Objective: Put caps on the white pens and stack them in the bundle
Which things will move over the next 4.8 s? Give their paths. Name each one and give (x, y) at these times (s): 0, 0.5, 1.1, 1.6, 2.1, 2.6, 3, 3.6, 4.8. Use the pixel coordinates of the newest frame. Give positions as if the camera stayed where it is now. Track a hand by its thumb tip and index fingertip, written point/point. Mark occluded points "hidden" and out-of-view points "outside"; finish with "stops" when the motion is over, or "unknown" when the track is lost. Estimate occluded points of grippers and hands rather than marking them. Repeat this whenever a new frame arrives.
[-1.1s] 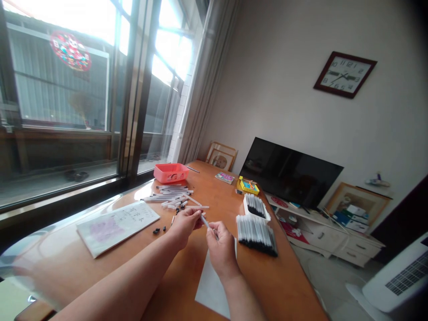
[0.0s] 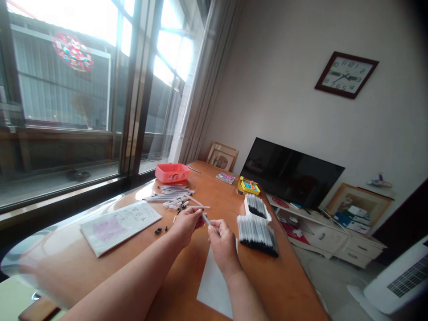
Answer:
white pen: (209, 224) (208, 223) (258, 227) (258, 228) hidden hidden hidden hidden hidden
white pen: hidden hidden hidden hidden (198, 216) (197, 216) (199, 214) (229, 224) (233, 224)
left hand: (206, 209)/(204, 210) (202, 205)/(199, 205) (201, 205)/(197, 202) (199, 204)/(196, 203) (193, 199)/(190, 198) (188, 218)/(187, 219) (189, 217)/(188, 219) (205, 218)/(204, 218) (189, 213)/(188, 214)
right hand: (210, 225)/(208, 225) (218, 229)/(217, 238) (257, 230)/(256, 235) (262, 231)/(260, 235) (256, 222)/(252, 228) (235, 222)/(233, 231) (233, 222)/(231, 232) (226, 219)/(222, 226) (227, 220)/(226, 229)

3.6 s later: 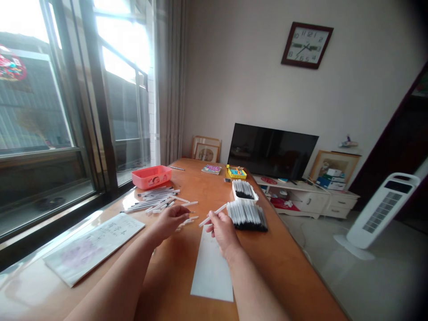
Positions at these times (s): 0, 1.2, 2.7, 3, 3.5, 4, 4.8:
white pen: (213, 215) (218, 214) (193, 219) (192, 220) (194, 223) (199, 223) (207, 220)
thin pen refill: hidden (169, 205) (177, 200) (175, 198) (186, 197) hidden hidden
left hand: (189, 216)/(189, 216) (173, 214)/(174, 215) (181, 206)/(181, 204) (182, 205)/(181, 204) (189, 207)/(191, 206) (180, 201)/(182, 197) (180, 214)/(183, 209)
right hand: (210, 211)/(208, 218) (212, 212)/(212, 220) (195, 224)/(195, 215) (195, 226)/(194, 218) (188, 225)/(190, 224) (194, 223)/(194, 222) (203, 214)/(203, 217)

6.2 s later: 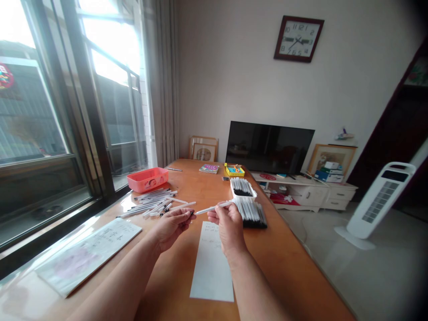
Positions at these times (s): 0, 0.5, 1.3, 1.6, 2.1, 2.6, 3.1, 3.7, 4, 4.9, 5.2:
white pen: (213, 209) (213, 208) (199, 217) (197, 220) (199, 222) (199, 221) (195, 221) (195, 224) (193, 227) (193, 230) (194, 233)
left hand: (191, 213)/(192, 211) (193, 214)/(194, 214) (187, 208)/(188, 207) (189, 209)/(191, 208) (193, 212)/(193, 211) (192, 212)/(194, 209) (190, 208)/(189, 215) (188, 209)/(189, 214) (187, 209)/(189, 205) (189, 210)/(185, 218) (187, 209)/(190, 211)
right hand: (218, 204)/(219, 206) (216, 204)/(217, 206) (199, 219)/(194, 220) (198, 223)/(193, 227) (198, 224)/(196, 228) (197, 221)/(195, 225) (195, 221)/(192, 225) (193, 220)/(189, 227) (192, 221)/(188, 228) (188, 226)/(189, 227) (190, 224)/(190, 233)

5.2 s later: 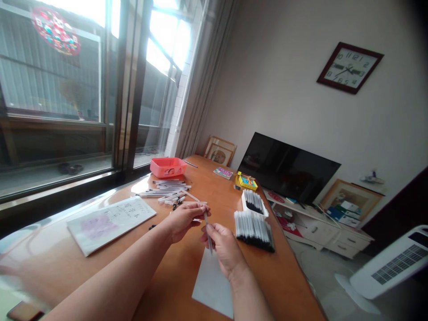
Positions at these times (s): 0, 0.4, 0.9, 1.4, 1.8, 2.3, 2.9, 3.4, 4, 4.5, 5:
white pen: (209, 234) (208, 235) (207, 234) (206, 237) (212, 230) (220, 227) (221, 226) (221, 226) (222, 225) (223, 226) (230, 215)
small black pen end plug: (205, 213) (204, 214) (206, 213) (208, 212) (217, 208) (225, 208) (227, 208) (227, 208) (228, 207) (230, 208) hidden
left hand: (208, 208)/(209, 210) (207, 207)/(206, 211) (209, 208)/(207, 214) (209, 209)/(211, 212) (202, 200)/(204, 204) (178, 201)/(177, 198) (178, 210)/(176, 209) (175, 209)/(175, 209) (178, 209)/(178, 206) (177, 207)/(176, 207) (208, 210)/(208, 209)
right hand: (207, 224)/(204, 232) (209, 223)/(202, 232) (206, 223)/(203, 230) (209, 223)/(202, 230) (215, 219)/(210, 225) (222, 217)/(217, 223) (223, 216)/(218, 222) (224, 216)/(218, 222) (225, 216)/(219, 222) (225, 215)/(220, 222) (234, 212)/(233, 216)

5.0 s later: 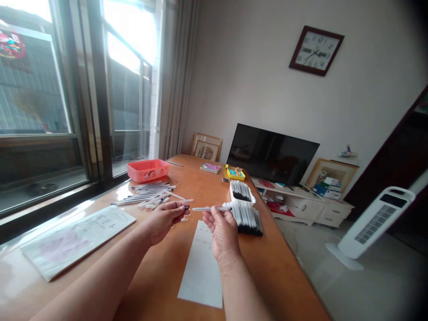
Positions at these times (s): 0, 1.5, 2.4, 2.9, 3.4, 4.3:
white pen: (211, 209) (208, 213) (209, 213) (206, 214) (207, 214) (201, 219)
small black pen end plug: hidden hidden hidden hidden (227, 215) (222, 225)
translucent pen cap: hidden hidden (183, 220) (186, 220) (190, 214) (185, 214)
left hand: (188, 207)/(189, 207) (167, 213)/(170, 212) (181, 223)/(179, 222) (190, 223)/(186, 221) (187, 209)/(190, 212) (186, 206)/(185, 215)
right hand: (213, 205)/(215, 209) (210, 208)/(211, 212) (211, 208)/(211, 211) (208, 208)/(208, 211) (209, 208)/(207, 212) (203, 212)/(200, 218)

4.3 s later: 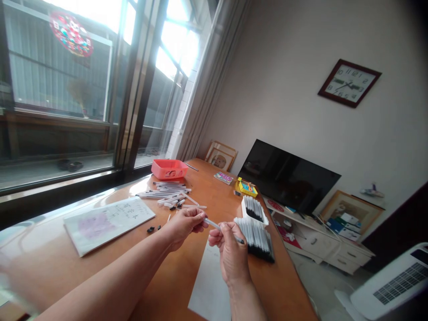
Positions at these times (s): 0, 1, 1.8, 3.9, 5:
white pen: (221, 229) (215, 221) (266, 233) hidden hidden
translucent pen cap: (207, 220) (201, 213) hidden hidden hidden
left hand: (210, 213)/(205, 221) (202, 206)/(199, 211) (198, 203)/(195, 206) (190, 209)/(188, 208) (191, 217)/(191, 220)
right hand: (225, 223)/(220, 229) (228, 222)/(225, 223) (267, 237)/(268, 238) (219, 235)/(215, 234) (218, 227)/(215, 226)

